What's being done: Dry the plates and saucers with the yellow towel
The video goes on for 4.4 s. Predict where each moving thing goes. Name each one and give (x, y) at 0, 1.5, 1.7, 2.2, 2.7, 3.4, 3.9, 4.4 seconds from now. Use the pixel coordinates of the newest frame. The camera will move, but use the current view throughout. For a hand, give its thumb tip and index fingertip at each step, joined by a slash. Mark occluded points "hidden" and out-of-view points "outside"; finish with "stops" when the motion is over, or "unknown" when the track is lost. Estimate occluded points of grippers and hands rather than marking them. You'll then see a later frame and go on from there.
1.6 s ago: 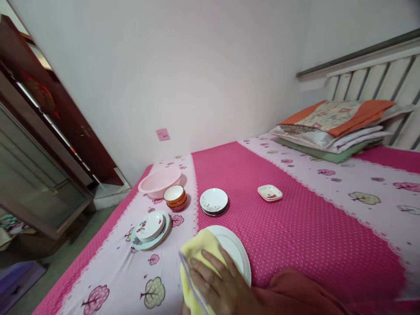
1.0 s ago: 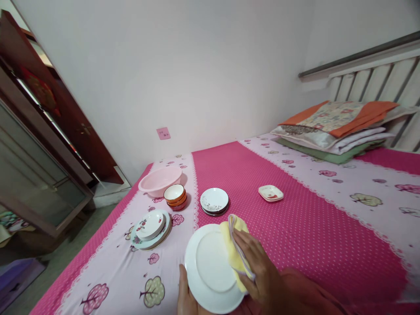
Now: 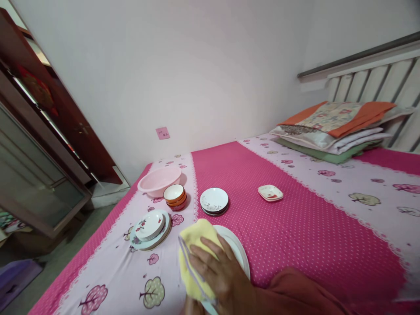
yellow towel: (198, 255) (192, 261) (207, 234) (232, 266) (197, 279) (222, 239) (220, 275) (192, 268)
plain white plate: (220, 264) hidden (213, 274) (206, 266) (208, 267) (210, 269) (214, 265) (217, 262)
right hand: (197, 285)/(188, 259) (190, 290)/(182, 265) (211, 252)/(200, 229) (234, 294)/(227, 264) (196, 307)/(191, 306) (232, 255)/(216, 228) outside/(213, 301) (197, 291)/(184, 275)

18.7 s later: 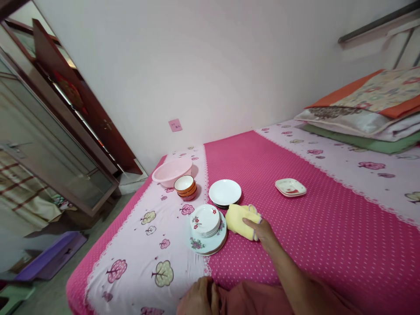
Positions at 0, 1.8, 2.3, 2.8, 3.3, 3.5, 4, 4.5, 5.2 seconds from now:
yellow towel: (243, 220) (249, 223) (244, 224) (245, 191) (246, 190) (249, 189) (247, 192) (246, 194) (250, 194)
white saucer with red flowers: (204, 218) (204, 218) (204, 218) (204, 218) (204, 218) (204, 219) (202, 218) (200, 215) (197, 209)
right hand: (245, 213)/(244, 213) (259, 217)/(254, 214) (253, 217)/(251, 215) (248, 188)/(250, 183) (250, 188)/(252, 184) (256, 188)/(257, 184) (255, 190)/(255, 187) (250, 195)/(253, 190) (255, 193)/(257, 189)

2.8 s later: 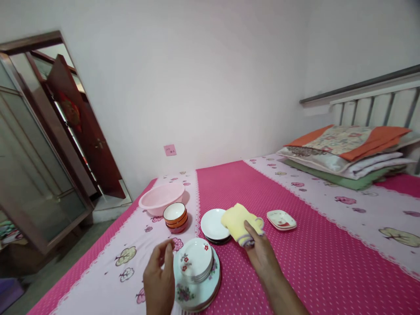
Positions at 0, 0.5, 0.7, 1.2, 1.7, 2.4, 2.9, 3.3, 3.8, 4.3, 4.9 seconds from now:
yellow towel: (241, 223) (242, 223) (244, 221) (242, 225) (242, 227) (246, 227) (250, 225) (247, 225) (239, 207) (238, 211) (214, 218)
white saucer with red flowers: (194, 257) (194, 257) (195, 258) (194, 257) (192, 252) (189, 244) (189, 241) (191, 240) (194, 236) (196, 233) (200, 233)
left hand: (173, 248)/(172, 245) (190, 253)/(183, 249) (186, 254)/(180, 252) (179, 250)/(179, 252) unknown
right hand: (244, 220)/(245, 215) (246, 221)/(247, 215) (252, 221)/(252, 216) (250, 223)/(250, 220) (245, 228)/(248, 223) (251, 226)/(251, 222) (256, 222)/(256, 220) (250, 222)/(252, 218) (237, 206)/(242, 202) (236, 208)/(239, 210) (218, 225)/(215, 214)

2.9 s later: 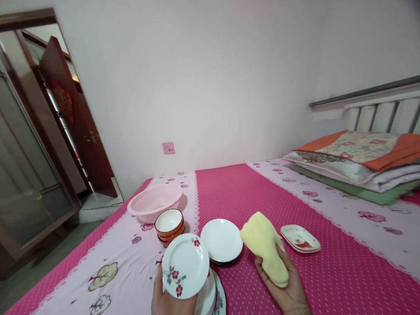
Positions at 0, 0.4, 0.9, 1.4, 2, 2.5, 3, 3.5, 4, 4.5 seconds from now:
yellow towel: (264, 245) (260, 245) (257, 226) (257, 233) (224, 242) (202, 277) (212, 246) (217, 259) (199, 290) (203, 255)
white saucer with red flowers: (185, 266) (188, 264) (193, 261) (197, 259) (202, 260) (194, 259) (217, 277) (199, 262) (204, 266) (209, 270)
left hand: (163, 262)/(185, 251) (164, 263)/(179, 250) (168, 261)/(184, 245) (169, 258)/(190, 241) (175, 257)/(198, 238) (174, 266)/(199, 259) (199, 257)/(213, 238) (178, 259)/(196, 242) unknown
right hand: (273, 244)/(271, 239) (266, 243)/(266, 236) (256, 225)/(259, 218) (256, 229)/(257, 230) (231, 254)/(225, 236) (210, 301)/(196, 287) (221, 266)/(207, 238) (235, 271)/(215, 256) (205, 305)/(196, 299) (210, 281)/(196, 249)

